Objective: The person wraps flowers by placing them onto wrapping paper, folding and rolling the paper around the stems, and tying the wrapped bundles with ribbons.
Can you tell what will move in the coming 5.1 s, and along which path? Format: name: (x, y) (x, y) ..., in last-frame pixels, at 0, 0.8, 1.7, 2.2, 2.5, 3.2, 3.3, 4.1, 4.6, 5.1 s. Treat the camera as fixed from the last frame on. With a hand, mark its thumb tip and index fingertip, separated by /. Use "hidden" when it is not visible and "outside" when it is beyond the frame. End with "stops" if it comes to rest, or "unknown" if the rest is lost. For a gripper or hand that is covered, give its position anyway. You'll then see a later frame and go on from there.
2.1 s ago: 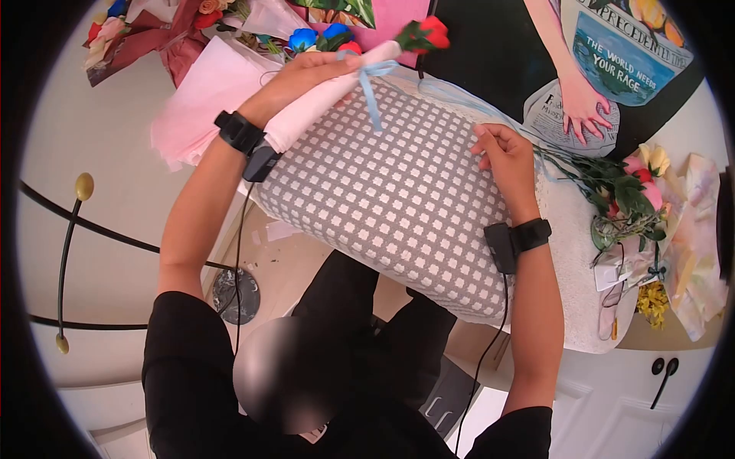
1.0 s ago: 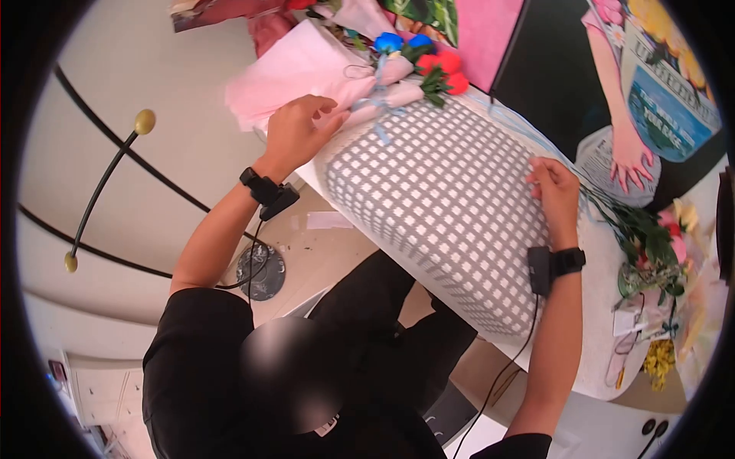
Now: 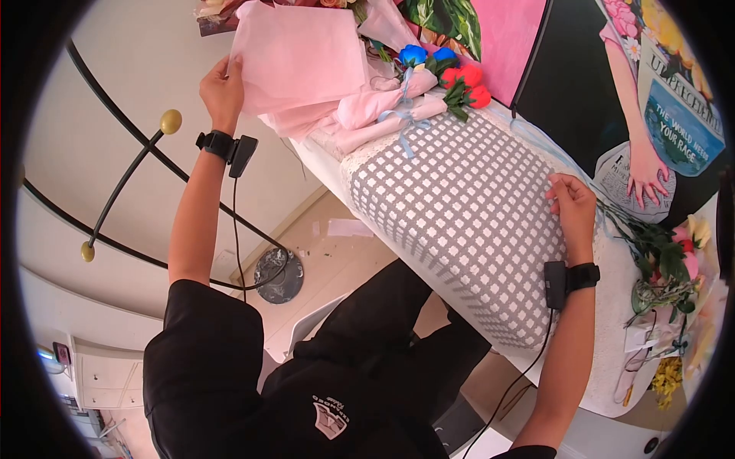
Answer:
red rose bouquet wrapped in pink paper: (399, 122) (399, 122) (420, 108) (383, 102) stops
bunch of wrapped blue and red rose bouquets: (388, 99) (388, 99) (413, 83) (385, 78) (378, 81) (365, 86) stops
pink wrapping paper sheet: (301, 57) (320, 21) (500, 204) (496, 205) (499, 203) (513, 210) (515, 211) (511, 202) stops
pink and red rose stems: (664, 247) (664, 247) (664, 247) (664, 247) (664, 247) (664, 247) (664, 247) (666, 244) (657, 232) (663, 218)
left hand: (238, 57)/(233, 55) (236, 39)/(242, 34) (416, 121)/(412, 104) (382, 81)/(377, 70) (449, 88)/(441, 68) (513, 136)/(511, 141) (514, 136)/(510, 143) (507, 133)/(506, 137) stops
right hand: (554, 177)/(550, 180) (556, 176)/(550, 179) (575, 189)/(573, 173) (576, 190)/(572, 176) (581, 188)/(577, 173) (633, 198)/(624, 194) (640, 205)/(631, 201) (652, 238)/(644, 246) (642, 215)/(632, 222) (644, 204)/(632, 213)

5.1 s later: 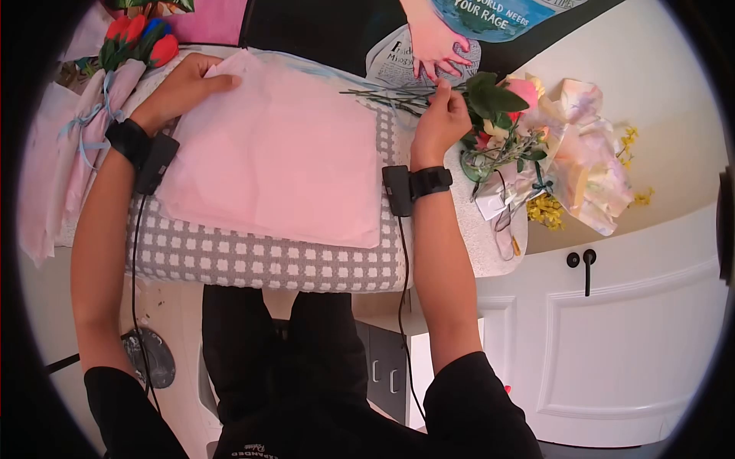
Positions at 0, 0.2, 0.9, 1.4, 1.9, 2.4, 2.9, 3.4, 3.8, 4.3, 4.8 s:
pink wrapping paper sheet: (276, 151) (278, 151) (276, 152) (284, 166) (271, 185) (276, 182) (275, 183) (272, 179) (272, 177) (271, 179) (263, 183)
pink and red rose stems: (485, 96) (485, 92) (486, 79) (406, 17) (285, 82) (264, 92) (246, 98) (313, 78) (316, 75) (302, 80) (297, 91)
left hand: (236, 79)/(237, 85) (237, 79)/(238, 84) (237, 80)/(239, 85) (254, 94)/(260, 92) (258, 97)/(265, 99) (260, 100)/(264, 79) (258, 99)/(262, 90) (256, 100)/(256, 100) (257, 97)/(256, 99) (258, 88)/(257, 99) (265, 111)/(270, 101)
right hand: (447, 83)/(432, 97) (445, 75)/(429, 85) (459, 76)/(442, 79) (400, 60)/(376, 66) (294, 113)/(277, 120) (284, 118)/(270, 116) (271, 124)/(258, 116) (328, 88)/(314, 86) (323, 88)/(336, 83) (322, 90)/(341, 89) (303, 111)/(320, 90)

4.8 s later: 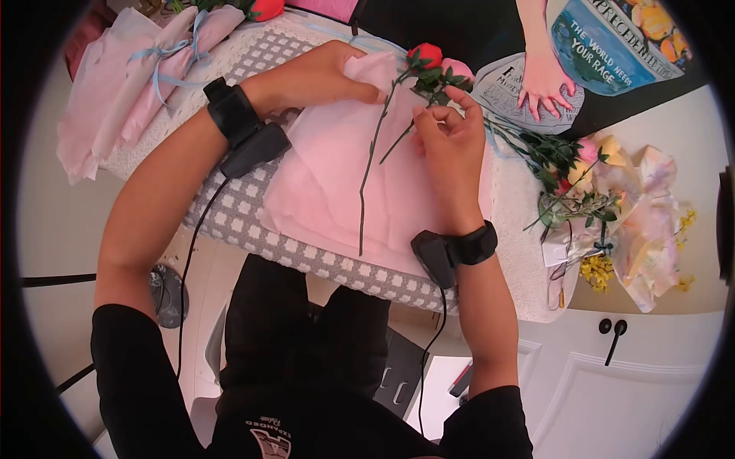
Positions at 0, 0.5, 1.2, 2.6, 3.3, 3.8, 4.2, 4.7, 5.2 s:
pink wrapping paper sheet: (356, 172) (358, 175) (358, 186) (372, 187) (398, 165) (430, 156) (349, 101) (371, 67) (399, 68)
pink and red rose stems: (423, 92) (404, 93) (406, 101) (440, 81) (452, 59) (460, 44) (509, 94) (511, 115) (536, 131)
left hand: (378, 99)/(383, 91) (379, 107)/(381, 95) (387, 59)/(392, 76) (390, 120)/(373, 128) (373, 73)/(376, 88) (388, 94)/(398, 97) (417, 82)/(436, 126) (410, 99)/(420, 146) (388, 116)/(399, 125)
right hand: (417, 112)/(437, 95) (395, 126)/(401, 107) (386, 133)/(399, 119) (410, 123)/(409, 98) (498, 107)/(504, 104) (545, 107)/(513, 86) (440, 104)/(423, 127) (459, 94)/(456, 126) (495, 94)/(483, 120)

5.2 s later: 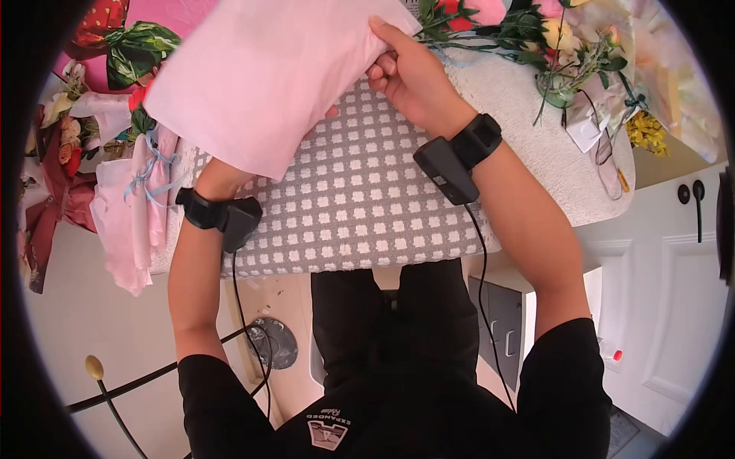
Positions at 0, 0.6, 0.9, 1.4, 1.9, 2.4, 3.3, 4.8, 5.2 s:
pink wrapping paper sheet: (273, 75) (262, 64) (282, 63) (321, 29) (336, 28) (351, 34) (308, 90) (295, 93) (291, 97)
pink and red rose stems: (442, 21) (432, 5) (439, 14) (480, 26) (499, 27) (467, 0) outside (413, 13) (419, 14)
left hand: (293, 115)/(318, 110) (287, 120)/(293, 103) (290, 130)/(294, 103) (293, 82)/(294, 82) (227, 64)/(218, 57) (320, 98)/(323, 79) (287, 69)/(306, 80) (312, 98)/(321, 101) (297, 88)/(344, 112)
right hand: (375, 21)/(384, 51) (352, 35)/(354, 60) (359, 39)/(372, 62) (396, 16)/(401, 36) (389, 18)/(383, 44) (325, 46)/(326, 74) (385, 5)/(356, 17) (361, 38)/(349, 54) (368, 23)/(346, 39)

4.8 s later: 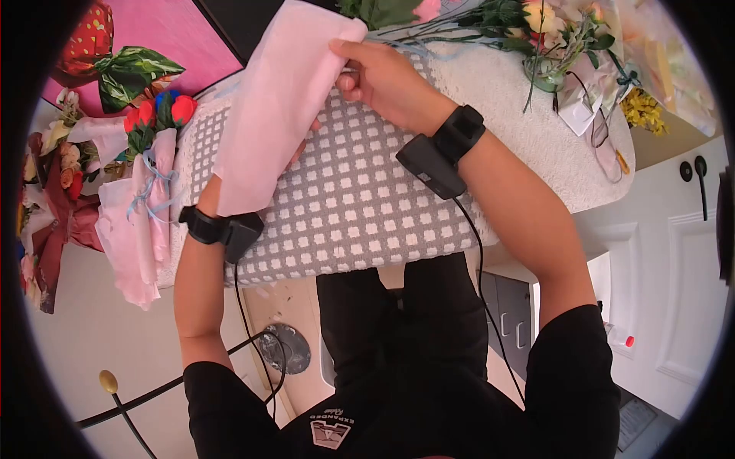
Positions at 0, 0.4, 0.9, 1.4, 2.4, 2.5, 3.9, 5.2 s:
pink wrapping paper sheet: (278, 103) (271, 109) (291, 106) (288, 102) (301, 111) (297, 114) (295, 136) (253, 117)
pink and red rose stems: (385, 11) (387, 12) (382, 17) (384, 5) outside outside (367, 1) outside
left hand: (294, 107)/(306, 109) (274, 100)/(323, 118) (297, 137)/(303, 126) (291, 105)/(332, 116) (287, 104)/(325, 111) (287, 107)/(330, 117) (307, 126)/(336, 128) (250, 85)/(280, 102)
right hand: (335, 43)/(326, 59) (338, 27)/(319, 46) (335, 37)/(324, 61) (348, 25)/(328, 43) (341, 24)/(323, 42) (343, 23)/(325, 41) (332, 36)/(313, 67) (314, 45)/(303, 62)

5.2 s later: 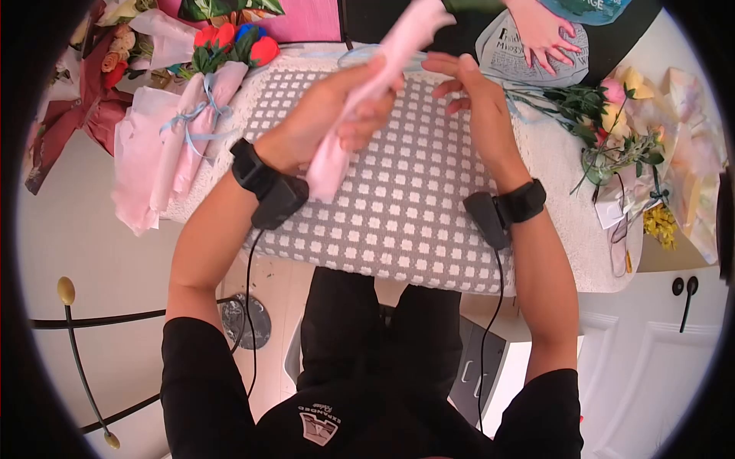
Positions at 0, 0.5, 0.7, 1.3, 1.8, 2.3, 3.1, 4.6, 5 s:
pink wrapping paper sheet: (367, 98) (347, 96) (348, 87) (329, 91) (332, 89) (363, 94) (378, 111) (385, 161) (397, 170)
pink and red rose stems: (469, 6) hidden hidden hidden hidden hidden (464, 14) (406, 45) (390, 54)
light blue ribbon: (442, 60) (442, 60) (477, 73) (470, 70) (472, 117) (445, 108) (427, 102) (387, 94) (396, 106)
left hand: (381, 67)/(401, 98) (358, 42)/(385, 68) (356, 40)/(382, 64) (335, 26)/(365, 47) (340, 33)/(369, 51) (371, 53)/(397, 79) (395, 73)/(412, 75) (394, 105)/(371, 114) (401, 122)/(386, 128)
right hand: (455, 66)/(427, 71) (405, 97)/(400, 83) (404, 94)/(401, 87) (462, 79)/(466, 71) (473, 71)/(490, 85) (437, 101)/(436, 101) (420, 79)/(415, 91) (400, 104)/(406, 115) (395, 112)/(408, 120)

